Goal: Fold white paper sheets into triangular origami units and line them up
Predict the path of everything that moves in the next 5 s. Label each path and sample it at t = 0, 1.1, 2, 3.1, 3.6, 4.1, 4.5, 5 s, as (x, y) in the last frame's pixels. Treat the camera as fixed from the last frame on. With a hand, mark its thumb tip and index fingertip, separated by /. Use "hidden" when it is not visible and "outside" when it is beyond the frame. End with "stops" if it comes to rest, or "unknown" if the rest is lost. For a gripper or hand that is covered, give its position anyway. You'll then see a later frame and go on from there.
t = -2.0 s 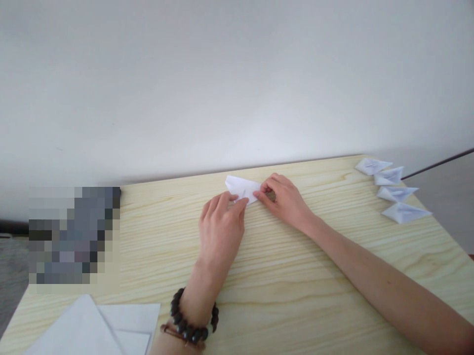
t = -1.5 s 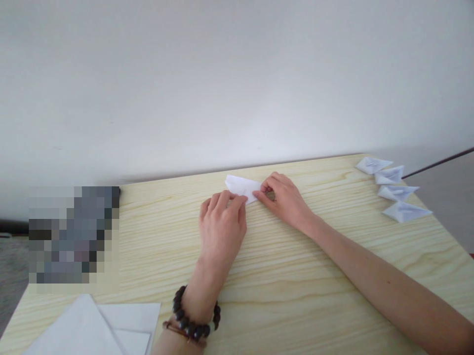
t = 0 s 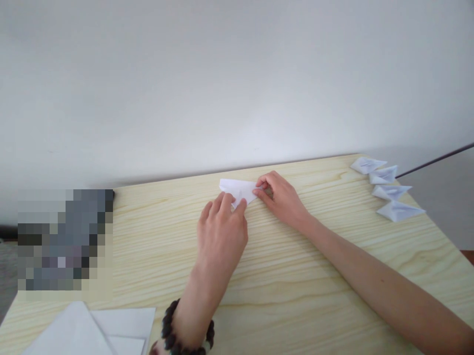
white paper sheet being folded: (239, 192) (241, 192) (244, 194) (245, 200) (246, 205) stops
left hand: (238, 215)/(246, 203) (240, 217)/(246, 203) (241, 205)/(241, 195) (240, 206)/(237, 191) (238, 204)/(242, 196) (239, 207)/(240, 205) (236, 215)/(243, 208) (233, 221)/(236, 208)
right hand: (256, 190)/(257, 189) (262, 192)/(255, 183) (248, 203)/(247, 185) (252, 201)/(246, 189) (252, 200)/(245, 197) (255, 203)/(247, 202) (257, 210)/(248, 205) (269, 206)/(259, 203)

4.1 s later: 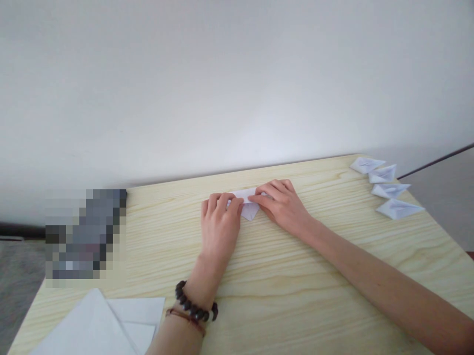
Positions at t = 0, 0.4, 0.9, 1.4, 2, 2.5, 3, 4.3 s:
white paper sheet being folded: (248, 203) (247, 203) (248, 203) (249, 211) (252, 216) (251, 219) (252, 224) (258, 224)
left hand: (241, 205)/(242, 203) (239, 213)/(245, 207) (236, 219)/(239, 206) (239, 218)/(238, 206) (246, 223)/(240, 204) (243, 223)/(238, 211) (249, 226)/(241, 207) (245, 225)/(250, 235)
right hand: (256, 202)/(249, 201) (259, 208)/(250, 204) (270, 205)/(261, 202) (259, 215)/(257, 208) (260, 222)/(260, 213) (261, 217)/(258, 201) (264, 219)/(262, 218) (264, 223)/(265, 216)

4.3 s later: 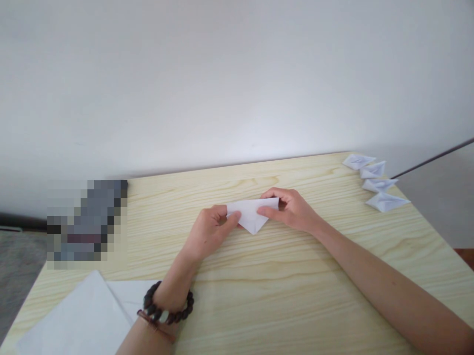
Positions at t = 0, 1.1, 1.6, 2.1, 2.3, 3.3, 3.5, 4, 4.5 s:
white paper sheet being folded: (253, 213) (252, 216) (252, 211) (252, 210) (251, 211) (247, 201) stops
left hand: (240, 213)/(245, 224) (239, 217)/(239, 227) (235, 216)/(244, 219) (244, 214)/(244, 208) (242, 209)/(242, 206) (236, 211)/(244, 208) (236, 209)/(239, 205) (235, 205)/(235, 205) (231, 203)/(234, 200)
right hand: (258, 212)/(260, 207) (260, 211)/(260, 205) (264, 206)/(261, 198) (262, 206)/(260, 199) (262, 209)/(261, 204) (260, 205)/(257, 207) (259, 203)/(256, 205) (258, 199)/(256, 197) (258, 197)/(255, 198)

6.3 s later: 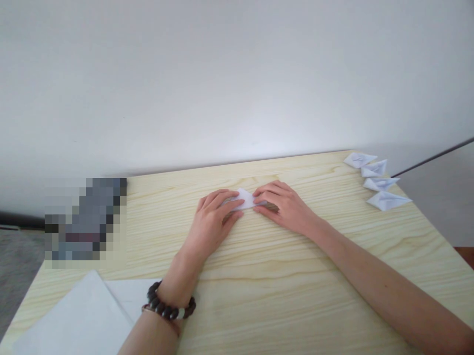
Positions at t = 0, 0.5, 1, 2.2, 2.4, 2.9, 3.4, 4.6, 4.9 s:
white paper sheet being folded: (247, 201) (248, 202) (250, 212) (250, 216) (250, 218) (248, 214) (252, 215) (261, 218) (253, 215)
left hand: (239, 211)/(244, 203) (242, 211)/(245, 203) (245, 214)/(250, 213) (248, 212)/(251, 213) (244, 209)/(247, 214) (240, 205)/(242, 212) (241, 206)/(243, 216) (246, 211)/(231, 237) (249, 213)/(252, 212)
right hand: (255, 210)/(255, 206) (257, 207)/(254, 205) (256, 214)/(252, 215) (259, 209)/(260, 213) (263, 208)/(263, 215) (272, 201)/(263, 212) (266, 205)/(272, 219) (272, 201)/(283, 214) (264, 209)/(263, 216)

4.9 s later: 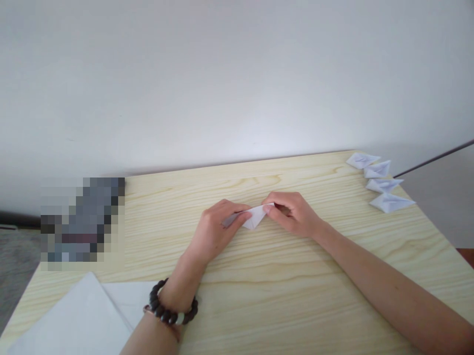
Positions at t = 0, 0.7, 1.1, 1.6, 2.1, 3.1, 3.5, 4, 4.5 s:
white paper sheet being folded: (253, 216) (255, 222) (268, 218) (264, 211) (263, 211) (256, 217) (252, 209) (252, 198) (252, 201)
left hand: (249, 215)/(253, 213) (247, 218)/(249, 223) (240, 224)/(241, 235) (251, 224)/(249, 215) (247, 220)/(255, 203) (248, 218)/(253, 211) (238, 211)/(246, 210) (237, 205)/(236, 194) (238, 207)/(238, 207)
right hand: (265, 210)/(264, 217) (263, 214)/(262, 221) (273, 199)/(278, 210) (271, 196)/(277, 208) (270, 195)/(274, 208) (262, 208)/(262, 209) (264, 205)/(264, 205) (271, 200)/(265, 203) (263, 201)/(263, 204)

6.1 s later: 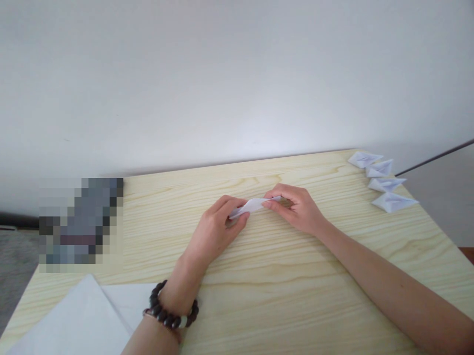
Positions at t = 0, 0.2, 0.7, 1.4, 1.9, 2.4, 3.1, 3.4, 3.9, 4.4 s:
white paper sheet being folded: (254, 205) (256, 202) (256, 199) (251, 206) (252, 204) (252, 205) (247, 198) (247, 203) (253, 205) (254, 207)
left hand: (245, 214)/(246, 210) (242, 214)/(242, 225) (240, 217)/(250, 203) (237, 205)/(242, 202) (239, 205)/(243, 202) (237, 206)/(243, 204) (243, 208)/(248, 203) (246, 210)/(252, 206) (248, 213)/(253, 210) (250, 213)/(253, 210)
right hand: (265, 204)/(264, 203) (266, 199)/(264, 199) (266, 195)/(266, 196) (269, 205)/(265, 207) (267, 205)/(264, 206) (263, 201)/(264, 197) (268, 201)/(259, 199) (264, 206)/(254, 202) (260, 209)/(258, 210) (260, 210)/(259, 209)

